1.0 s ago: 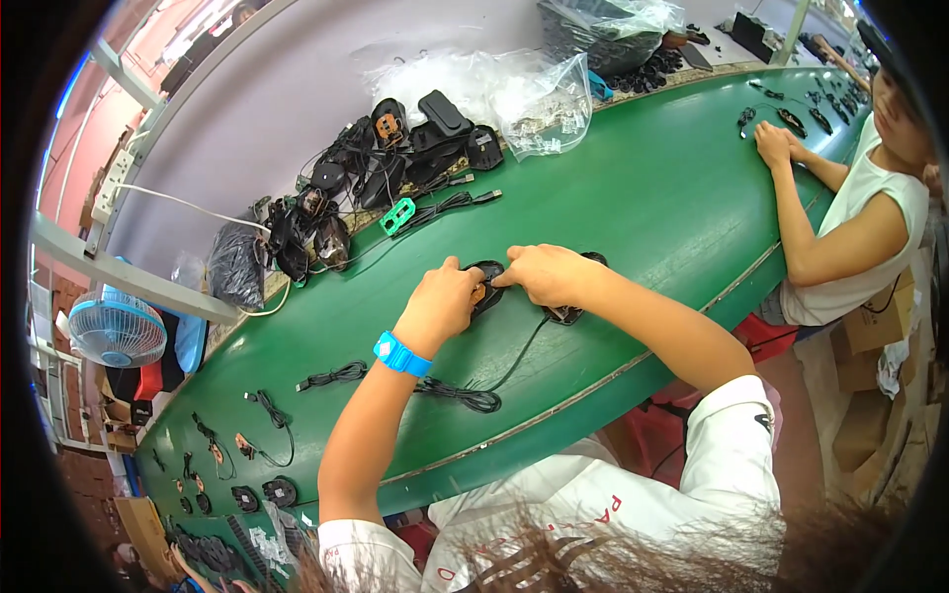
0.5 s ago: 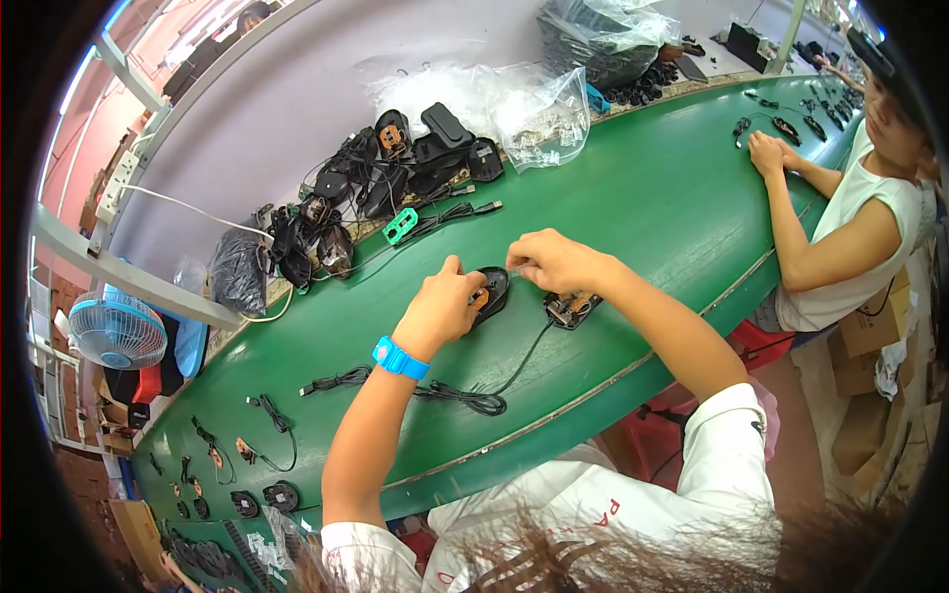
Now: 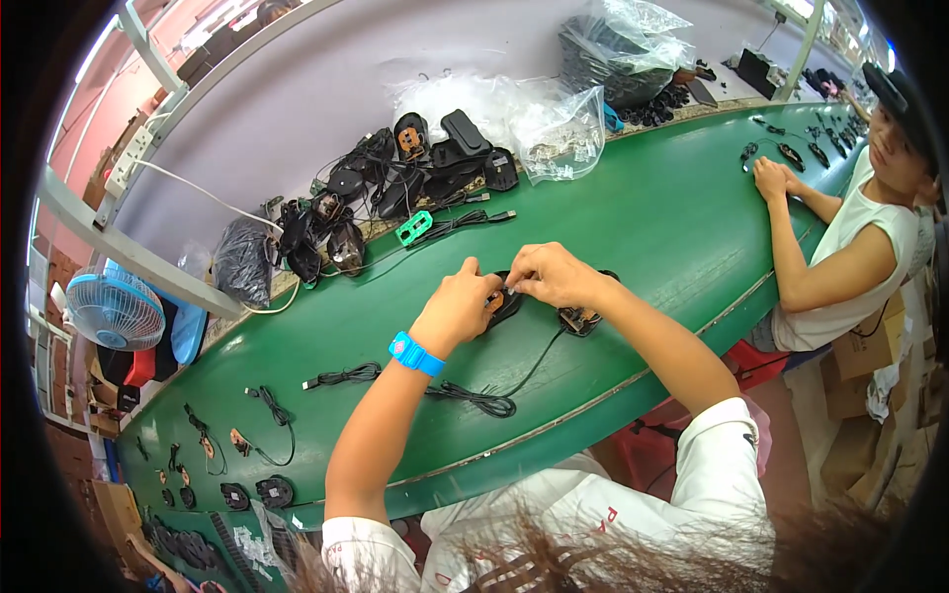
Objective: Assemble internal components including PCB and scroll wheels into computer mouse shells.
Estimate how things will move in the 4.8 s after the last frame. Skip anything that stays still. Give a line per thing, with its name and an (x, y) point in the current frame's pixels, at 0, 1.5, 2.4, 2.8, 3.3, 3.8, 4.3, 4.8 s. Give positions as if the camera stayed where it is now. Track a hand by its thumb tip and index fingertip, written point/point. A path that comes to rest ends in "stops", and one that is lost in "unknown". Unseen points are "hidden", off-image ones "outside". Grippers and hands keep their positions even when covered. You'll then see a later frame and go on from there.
black mouse bottom shell: (503, 301) (521, 304) (529, 299) (535, 294) (537, 292) (540, 289) (543, 288) (548, 286)
orange mouse circuit board with cable: (494, 301) (512, 298) (519, 293) (522, 293) (527, 291) (530, 288) (534, 286) (540, 284)
left hand: (494, 304)/(497, 286) (512, 301)/(512, 286) (510, 300)/(517, 285) (510, 301)/(516, 284) (514, 305)/(518, 288) (518, 304)/(520, 287) (522, 304)/(521, 286) (526, 301)/(523, 288)
right hand: (520, 286)/(510, 283) (525, 296)/(524, 284) (539, 289)/(525, 285) (555, 270)/(530, 270) (571, 287)/(542, 287) (573, 299)/(541, 287) (577, 306)/(546, 285) (580, 282)/(554, 270)

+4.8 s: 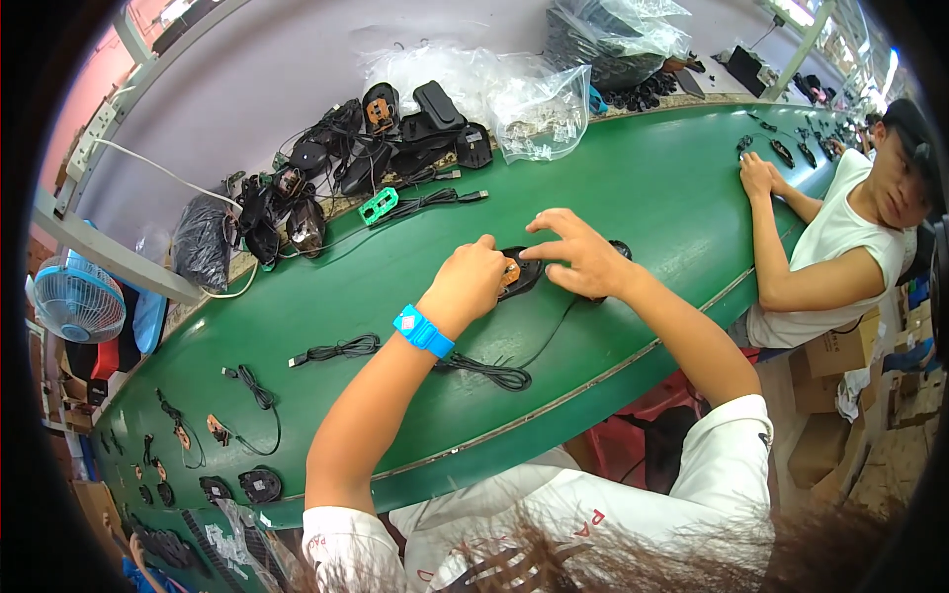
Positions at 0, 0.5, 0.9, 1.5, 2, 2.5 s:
left hand: (495, 289)/(492, 275) (506, 284)/(499, 277) (505, 287)/(497, 274) (506, 283)/(500, 268) (511, 282)/(505, 269) (509, 281)/(507, 253)
right hand: (553, 272)/(526, 258) (533, 282)/(517, 273) (544, 270)/(530, 260) (555, 274)/(523, 255) (563, 266)/(543, 251) (553, 263)/(544, 250)

